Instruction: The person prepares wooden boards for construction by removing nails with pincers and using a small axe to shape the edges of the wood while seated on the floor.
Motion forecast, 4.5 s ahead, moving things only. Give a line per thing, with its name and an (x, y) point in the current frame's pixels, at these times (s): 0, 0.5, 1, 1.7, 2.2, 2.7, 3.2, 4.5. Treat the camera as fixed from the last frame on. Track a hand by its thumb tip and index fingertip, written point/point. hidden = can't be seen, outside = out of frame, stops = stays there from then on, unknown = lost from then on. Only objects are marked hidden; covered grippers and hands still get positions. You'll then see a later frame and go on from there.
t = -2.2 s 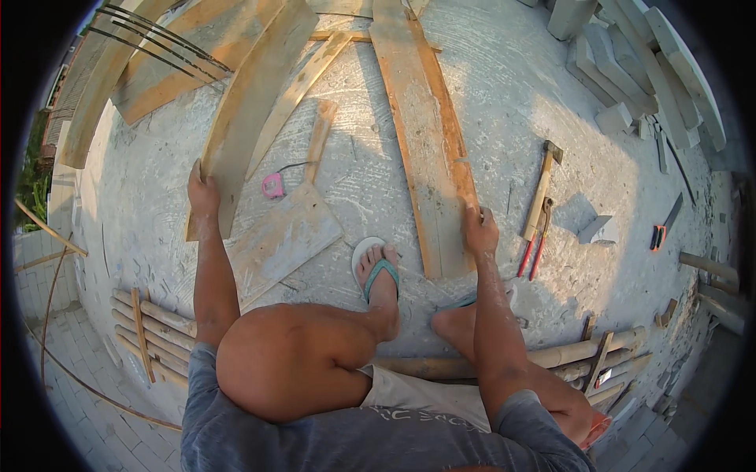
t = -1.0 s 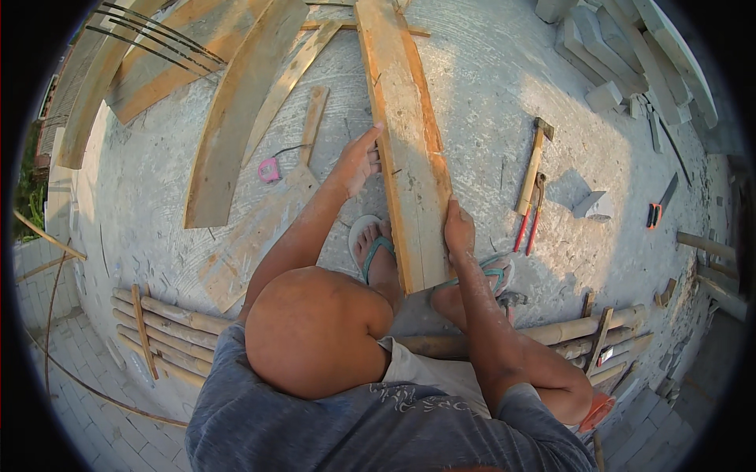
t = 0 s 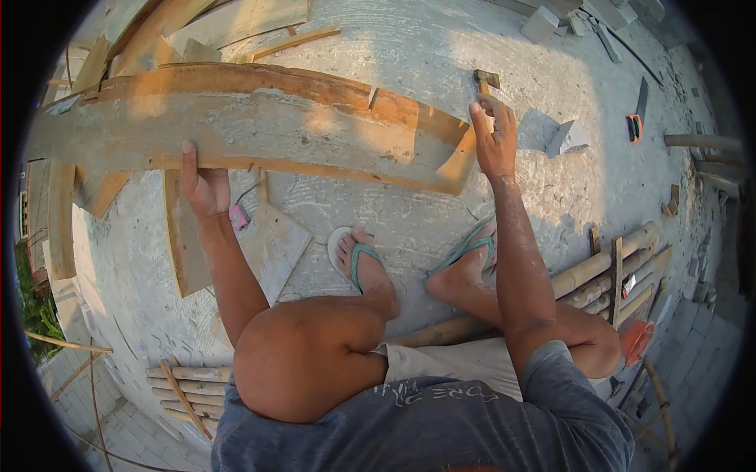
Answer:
long cement-stained board with orange edge strip: (242, 124) (265, 143) (269, 162) (270, 162) (273, 160) (265, 168) stops
small axe with wooden handle: (486, 92) (486, 92) (432, 140) (341, 174) (369, 149) (361, 172) (305, 203) (332, 165)
left hand: (186, 143)/(190, 122) (223, 169)/(227, 158) (259, 176)/(263, 169) (275, 166)/(272, 160) (275, 170)/(271, 166) (258, 176)/(259, 170) (251, 167)/(246, 169) (252, 172)/(250, 175)
right hand: (473, 104)/(482, 98) (488, 164)/(502, 148) (470, 152)/(471, 156) (416, 191)/(425, 194) (420, 173)/(432, 176) (412, 199)/(419, 200) (361, 214)/(373, 208) (355, 196)/(371, 195)

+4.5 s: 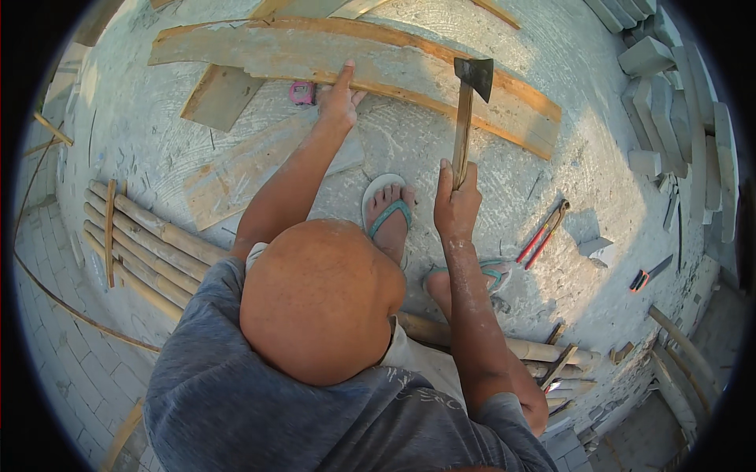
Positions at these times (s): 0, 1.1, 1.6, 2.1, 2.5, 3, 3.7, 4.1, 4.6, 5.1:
long cement-stained board with orange edge strip: (360, 61) (411, 76) (399, 116) (407, 119) (413, 122) (415, 118) (415, 118) (425, 112) (437, 119) (437, 122)
small axe with wooden handle: (464, 120) (467, 211) stops
red-handled pincers: (546, 232) (553, 224) (536, 233) (480, 192) (473, 175) (469, 175) (474, 193) (495, 225) (541, 179) (546, 189)
left hand: (352, 60)/(341, 61) (353, 57)/(358, 61) (392, 96)/(395, 102) (388, 98)/(390, 111) (386, 103)/(391, 125) (430, 130)/(427, 106) (430, 127)/(422, 107) (430, 120)/(424, 94) (423, 127)/(420, 103) (425, 131)/(421, 111)
right hand: (440, 157)/(449, 166) (520, 224)/(544, 228) (529, 228)/(523, 226) (470, 209)/(471, 195) (469, 197)/(463, 183) (462, 190)/(452, 195) (474, 206)/(455, 208) (488, 237)/(491, 221) (533, 188)/(533, 171) (544, 196)/(537, 180)

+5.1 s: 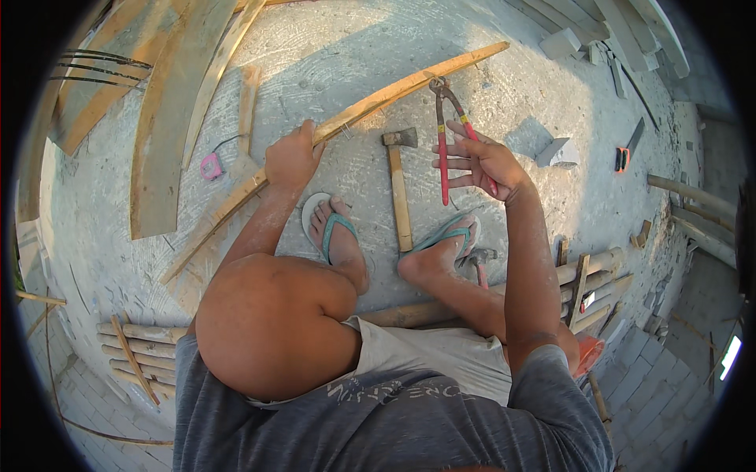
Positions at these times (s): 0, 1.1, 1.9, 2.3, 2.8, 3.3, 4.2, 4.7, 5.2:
long cement-stained board with orange edge strip: (328, 127) (308, 121) (308, 116) (332, 104) (411, 76) (358, 96) (338, 98) (388, 77) (455, 74)
red-handled pincers: (452, 130) (372, 148) (350, 148) (365, 180) (459, 200) (488, 231) stops
claw hammer with pink and black handle: (482, 273) (482, 273) (482, 273) (482, 273) (482, 273) (482, 273) (477, 282) (520, 279) (595, 402)
left hand: (322, 141)/(308, 127) (317, 126)/(292, 114) (314, 123)/(290, 108) (309, 123)/(285, 107) (357, 130)/(336, 105) (332, 138)/(313, 116) (303, 130)/(289, 114) (325, 119)/(317, 103) (414, 147)/(404, 124)
right hand: (458, 136)/(448, 124) (369, 151)/(357, 145) (332, 155)/(326, 155) (364, 187)/(357, 178) (448, 210)/(455, 201) (573, 319)/(587, 291) (471, 296)/(479, 291) (505, 282)/(509, 275) (612, 398)/(616, 398)

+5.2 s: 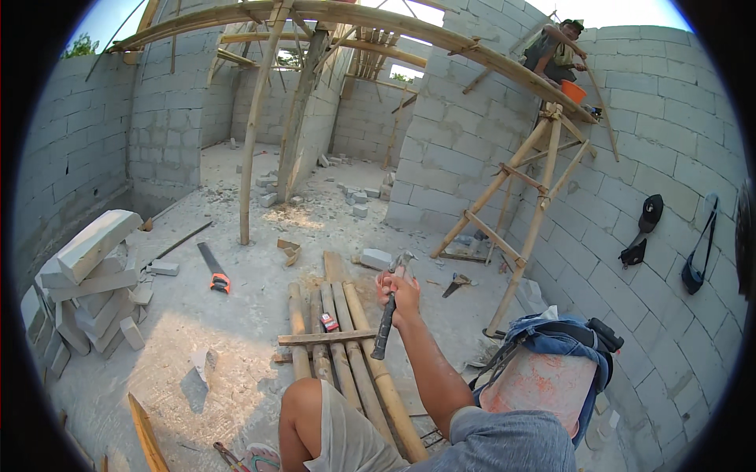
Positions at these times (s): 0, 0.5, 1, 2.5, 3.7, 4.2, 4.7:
long cement-stained board with orange edge strip: (149, 439) (140, 433) (138, 428) (144, 451) outside outside outside
red-handled pincers: (230, 458) (230, 458) (230, 458) (230, 458) (231, 468) outside outside
claw hammer with pink and black handle: (391, 301) (409, 294) (399, 302) (350, 213) hidden hidden hidden
left hand: outside (205, 471)/outside (202, 467)/(191, 469) outside outside outside outside
right hand: (391, 274)/(391, 267) (420, 275)/(418, 273) (414, 292)/(419, 291) (375, 208)/(370, 210) outside/(239, 465) (221, 466)/(204, 460) (179, 427)/(168, 414)

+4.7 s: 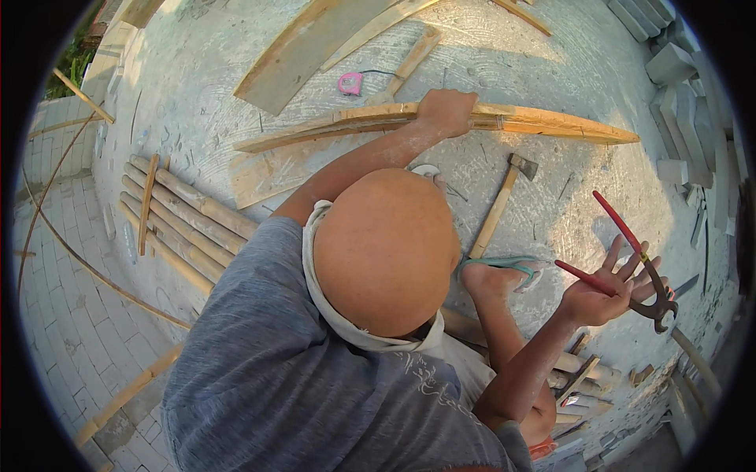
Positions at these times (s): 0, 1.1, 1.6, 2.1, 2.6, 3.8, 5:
long cement-stained board with orange edge strip: (431, 118) (444, 117) (450, 109) (450, 110) (442, 105) (453, 108) (454, 101)
red-handled pincers: (632, 277) (510, 170) (486, 143) (503, 163) (508, 218) (485, 166) (554, 236)
left hand: (468, 121)/(467, 103) (464, 124)/(462, 108) (456, 118)/(453, 95) (458, 119)/(453, 100) (450, 114)/(447, 88) (462, 119)/(455, 96) (456, 110)/(449, 82)
right hand: (625, 276)/(639, 259) (502, 165)/(499, 175) (470, 139)/(470, 155) (493, 153)/(484, 175) (498, 210)/(491, 207) (477, 154)/(465, 145) (540, 219)/(530, 220)

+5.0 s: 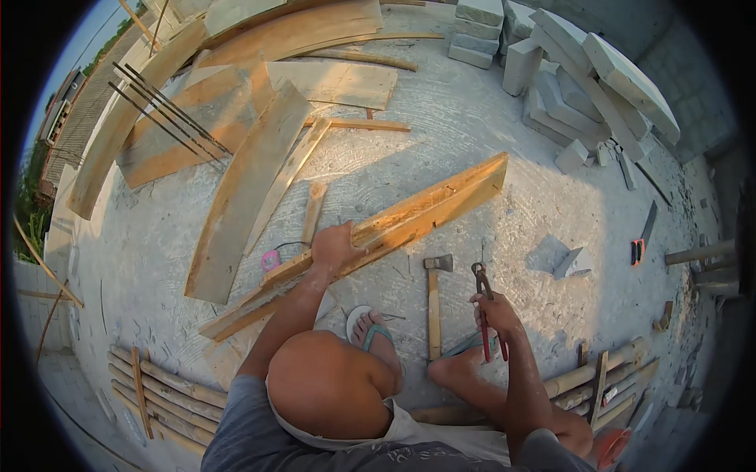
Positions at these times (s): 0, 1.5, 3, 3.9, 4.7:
long cement-stained board with orange edge strip: (360, 242) (357, 258) (367, 263) stops
red-handled pincers: (488, 307) (457, 265) (490, 268) (483, 268) (496, 268)
left hand: (364, 249)/(349, 228) (344, 271)/(330, 263) (328, 282)/(307, 277) stops
right hand: (477, 295)/(471, 300) (453, 254)/(441, 248) (487, 253)/(477, 249) (476, 249)/(463, 258) (487, 252)/(474, 267)

